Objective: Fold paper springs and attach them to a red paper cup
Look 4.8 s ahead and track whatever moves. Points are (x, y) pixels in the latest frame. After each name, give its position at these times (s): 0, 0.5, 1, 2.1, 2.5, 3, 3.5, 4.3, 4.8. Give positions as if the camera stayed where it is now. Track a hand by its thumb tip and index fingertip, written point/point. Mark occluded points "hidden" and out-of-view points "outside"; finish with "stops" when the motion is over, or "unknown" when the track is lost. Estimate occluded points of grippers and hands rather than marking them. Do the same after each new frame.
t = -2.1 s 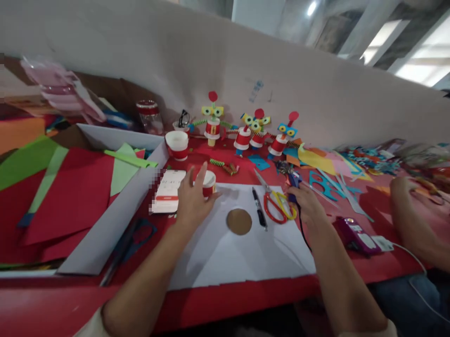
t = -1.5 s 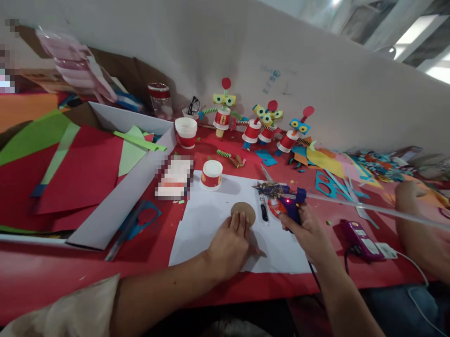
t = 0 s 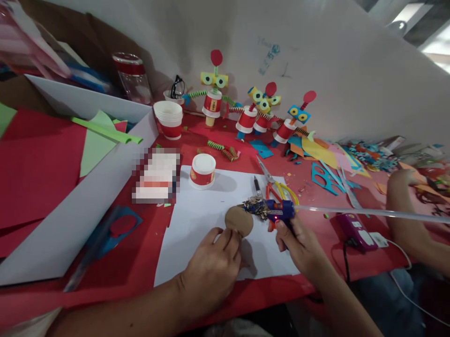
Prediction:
blue hot glue gun: (276, 212) (269, 209) (271, 209) (275, 209) (278, 211) (282, 214) (285, 219) (288, 231) (281, 217)
left hand: (244, 258)/(240, 243) (243, 256)/(242, 241) (246, 255)/(242, 241) (247, 256)/(242, 242) (247, 256)/(243, 242) (246, 254)/(243, 241) (247, 255)/(244, 240) (223, 239)/(237, 236) (241, 288)/(251, 277)
right hand: (277, 222)/(273, 228) (270, 217)/(270, 224) (272, 217)/(272, 221) (277, 217)/(275, 216) (279, 219)/(277, 217) (284, 223)/(282, 222) (288, 229)/(288, 232) (291, 242)/(294, 248) (283, 228)/(281, 229)

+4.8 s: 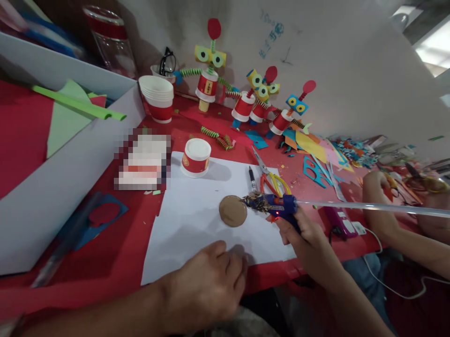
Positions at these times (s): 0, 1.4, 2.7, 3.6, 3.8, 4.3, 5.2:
blue hot glue gun: (277, 206) (260, 202) (262, 215) (273, 226) (274, 227) (279, 228) (279, 225)
left hand: (235, 274)/(245, 263) (229, 252)/(235, 237) outside outside (242, 325)/(234, 328) (215, 221)/(239, 198) (213, 226)/(240, 205)
right hand: (278, 217)/(276, 218) (260, 211)/(260, 211) (263, 229)/(263, 229) (274, 241)/(273, 241) (275, 241)/(272, 241) (282, 241)/(281, 244) (283, 238)/(282, 241)

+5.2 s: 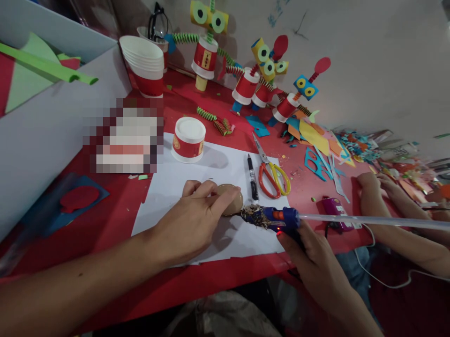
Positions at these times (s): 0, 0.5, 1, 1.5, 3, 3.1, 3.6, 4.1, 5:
blue hot glue gun: (277, 219) (280, 211) (280, 211) (281, 213) (298, 178) (301, 168) (292, 164) (290, 167) (290, 167)
red and white paper cup: (188, 139) (188, 139) (188, 139) (188, 139) (188, 139) (188, 139) (188, 139) (208, 145) (236, 196)
left hand: (205, 218)/(236, 196) (207, 214)/(236, 198) (207, 212)/(237, 199) (206, 214)/(236, 204) (209, 207)/(237, 183) (201, 194)/(224, 164) (200, 156)/(166, 96) (215, 162)/(196, 112) (174, 139)/(165, 100)
right hand: (280, 233)/(278, 235) (283, 222)/(282, 224) (283, 223)/(285, 231) (282, 226)/(284, 230) (300, 187)/(296, 194) (306, 174)/(305, 184) (289, 163)/(292, 171) (256, 168)/(265, 135) (241, 204)/(248, 175)

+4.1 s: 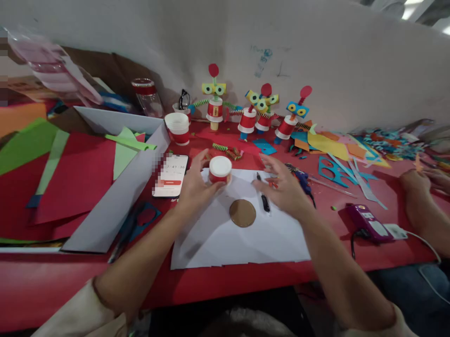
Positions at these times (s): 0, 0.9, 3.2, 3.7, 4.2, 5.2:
red and white paper cup: (220, 171) (244, 208) (219, 176) (222, 186) (222, 186) (232, 173)
left hand: (226, 183)/(209, 152) (197, 171)/(190, 150) (224, 179)/(220, 158) (247, 165)/(248, 155) (245, 164)/(246, 153) (168, 154)/(177, 152)
right hand: (255, 183)/(259, 158) (248, 214)/(250, 190) unknown

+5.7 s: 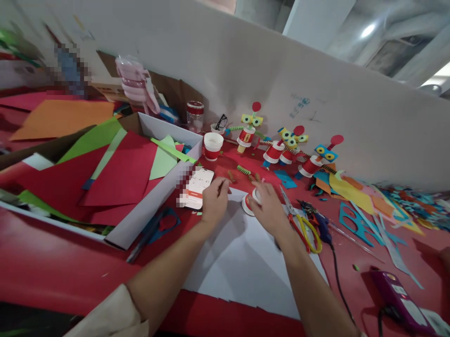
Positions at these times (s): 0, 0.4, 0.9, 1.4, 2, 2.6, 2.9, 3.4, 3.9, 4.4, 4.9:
red and white paper cup: (252, 201) (271, 204) (257, 200) (258, 200) (252, 204) (248, 194) (255, 196) (258, 206) (250, 190) (257, 202) (242, 196)
round cardboard disc: hidden (263, 208) (253, 205) (259, 212) hidden hidden hidden hidden hidden hidden hidden
left hand: (228, 182)/(231, 188) (253, 204)/(254, 177) (257, 207)/(251, 180) (261, 216)/(251, 179) (248, 190)/(251, 190) (250, 194)/(246, 188) (253, 206)/(251, 184) (255, 221)/(257, 183) (247, 190)/(251, 190) (248, 188)/(251, 190) (241, 187)/(233, 179)
right hand: (252, 197)/(252, 184) (282, 191)/(271, 189) (276, 199)/(269, 186) (263, 208)/(271, 183) (258, 214)/(259, 196) (257, 215)/(269, 187) (259, 206)/(272, 184) (254, 224)/(270, 185) (278, 195)/(272, 187) (273, 194)/(262, 194) (280, 193)/(273, 194)

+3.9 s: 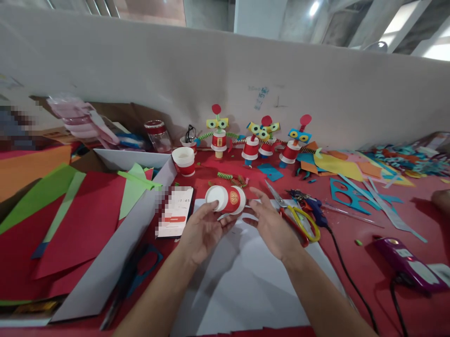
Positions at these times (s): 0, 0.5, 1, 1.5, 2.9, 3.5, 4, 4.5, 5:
red and white paper cup: (226, 199) (238, 210) (222, 206) (223, 207) (241, 208) (240, 212) (232, 224) stops
left hand: (220, 202)/(228, 199) (221, 199)/(229, 198) (217, 199)/(210, 190) (206, 193)/(208, 191) (209, 203)/(207, 195) (208, 212)/(212, 202) (198, 200)/(196, 193) (195, 195)/(198, 201) (211, 199)/(209, 191)
right hand: (254, 197)/(249, 189) (249, 198)/(242, 198) (260, 193)/(255, 194) (261, 193)/(256, 196) (236, 215)/(240, 190) (238, 213)/(242, 189) (269, 196)/(260, 192) (281, 195)/(285, 200) (284, 191)/(286, 196)

